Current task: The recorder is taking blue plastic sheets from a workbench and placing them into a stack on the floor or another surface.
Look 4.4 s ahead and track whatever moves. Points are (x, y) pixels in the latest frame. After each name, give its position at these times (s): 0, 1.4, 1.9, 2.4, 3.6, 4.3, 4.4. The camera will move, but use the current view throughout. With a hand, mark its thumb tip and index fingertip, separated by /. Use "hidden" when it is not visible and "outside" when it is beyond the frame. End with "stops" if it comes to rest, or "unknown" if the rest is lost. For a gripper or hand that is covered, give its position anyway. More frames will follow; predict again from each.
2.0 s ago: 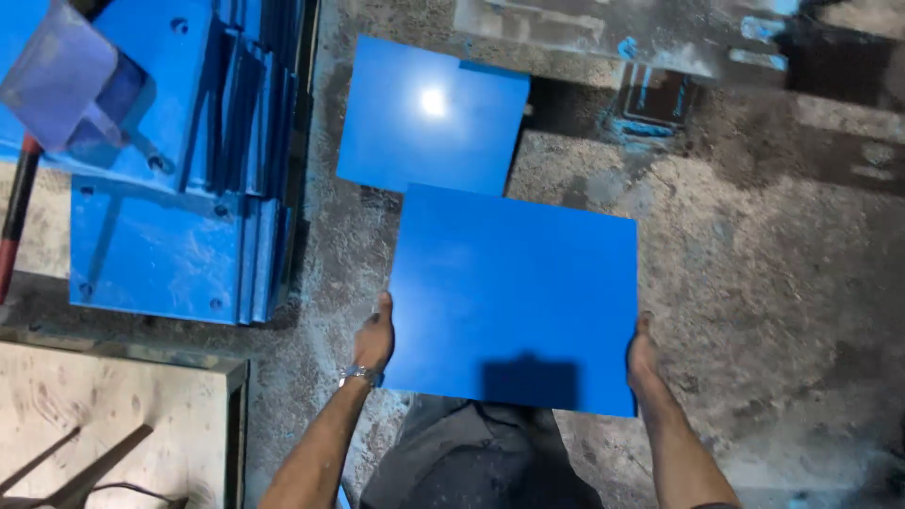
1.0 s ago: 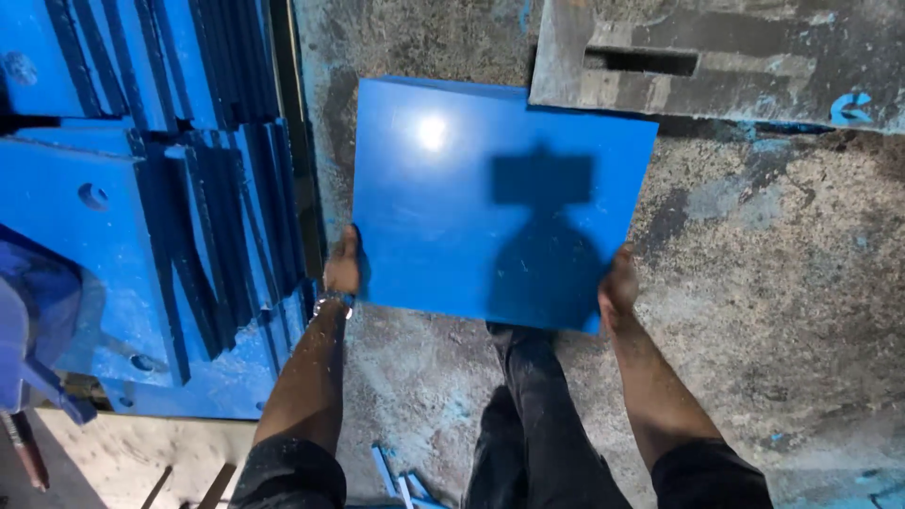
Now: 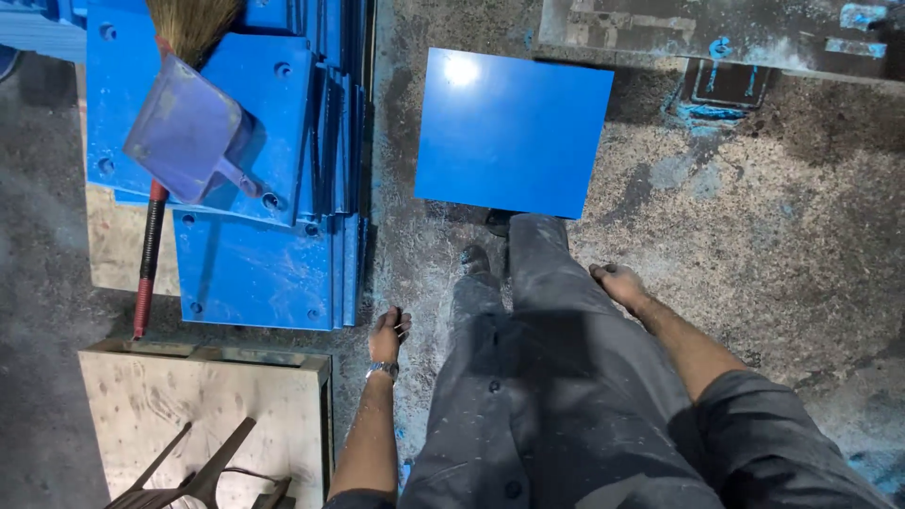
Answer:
left hand: (395, 308)/(405, 313) (819, 197)/(803, 211) outside outside outside outside outside
right hand: (594, 267)/(598, 276) outside/(894, 364) outside outside outside outside outside

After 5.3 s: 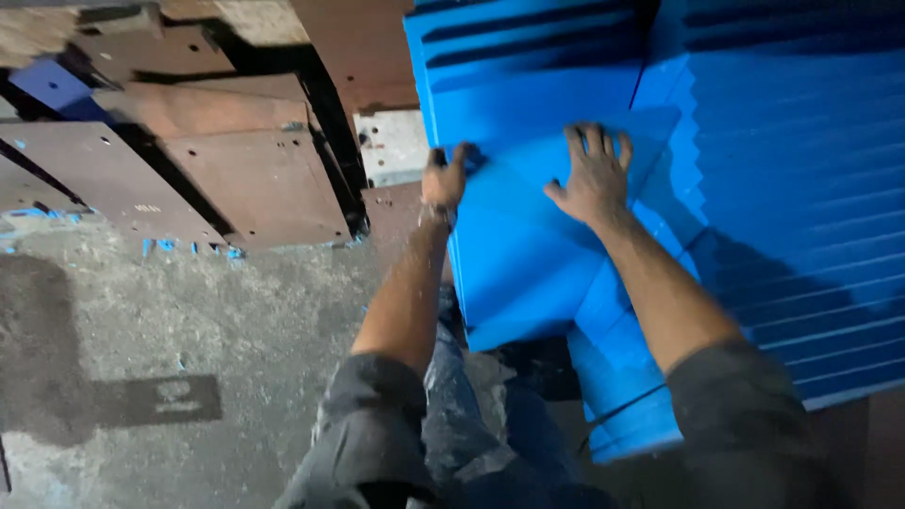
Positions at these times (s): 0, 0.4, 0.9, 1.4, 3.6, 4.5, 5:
long blue plastic sheet: (537, 233) (631, 347) (553, 455) (467, 505) outside outside outside
left hand: (465, 148)/(447, 147) (519, 358)/(501, 351) outside outside unknown
right hand: (553, 186)/(570, 130) (838, 328)/(809, 297) outside/(721, 498) (551, 424)/(552, 432) outside outside outside

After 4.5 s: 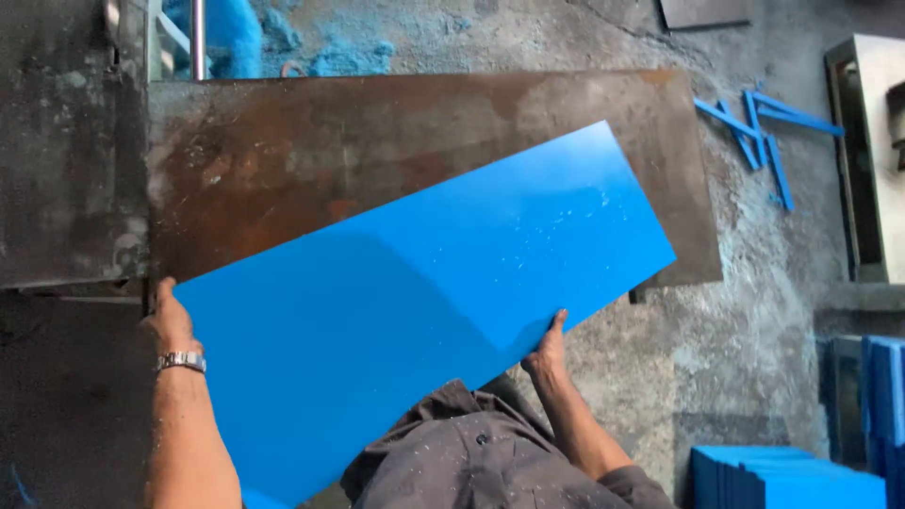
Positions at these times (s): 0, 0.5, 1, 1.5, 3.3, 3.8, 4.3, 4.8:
long blue plastic sheet: (417, 304) (488, 218) (445, 132) (425, 100) outside stops
left hand: (170, 274)/(152, 304) (263, 331)/(270, 355) (224, 188)/(211, 198) (410, 197)/(428, 145) outside outside outside outside
right hand: (565, 309)/(538, 303) (563, 247)/(545, 254) (503, 185)/(491, 205) (490, 205)/(494, 220) unknown

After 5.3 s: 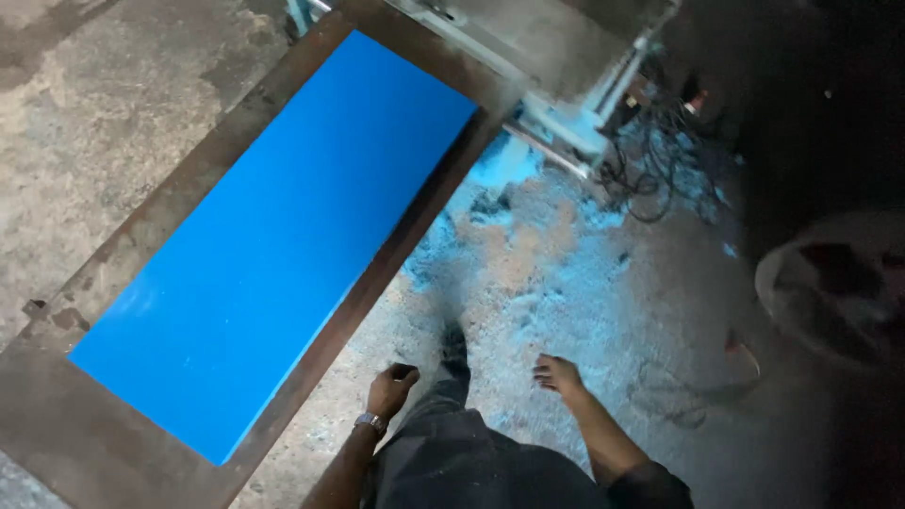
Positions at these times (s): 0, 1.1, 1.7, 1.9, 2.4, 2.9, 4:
long blue plastic sheet: (283, 240) (283, 240) (283, 240) (283, 240) (283, 240) (350, 294) (413, 143)
rusty metal sliding saw table: (254, 262) (304, 238) (387, 264) (402, 278) (401, 314) (315, 293) (315, 293)
left hand: (418, 370)/(413, 369) (493, 315)/(485, 320) (459, 337)/(452, 341) (433, 351)/(427, 354) (315, 454)/(292, 473) (238, 451)/(199, 495) (301, 295)/(277, 326)
right hand: (541, 354)/(537, 362) (448, 186)/(440, 197) (503, 221)/(498, 235) (533, 236)/(526, 250) (542, 255)/(541, 269) (503, 201)/(528, 217) (538, 87)/(556, 102)

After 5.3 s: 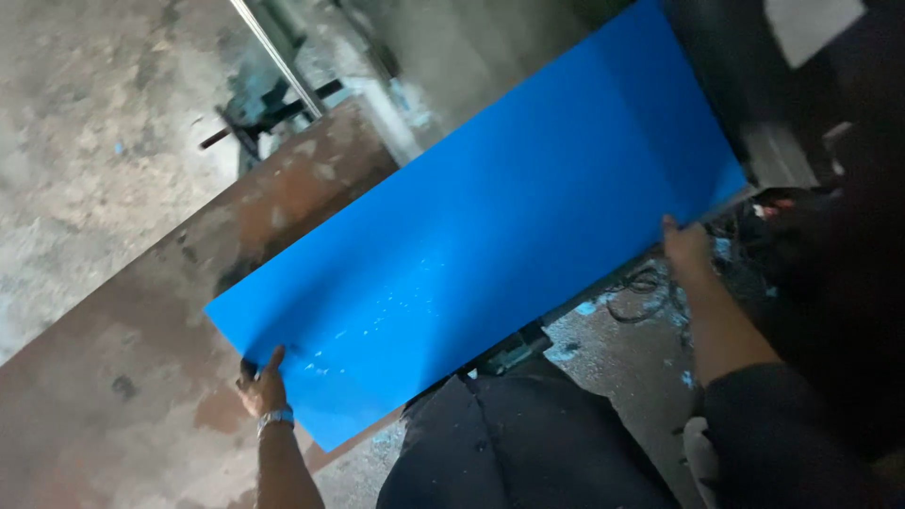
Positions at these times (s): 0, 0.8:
long blue plastic sheet: (488, 233) (503, 218)
right hand: (668, 219)/(676, 237) (670, 207)/(684, 209)

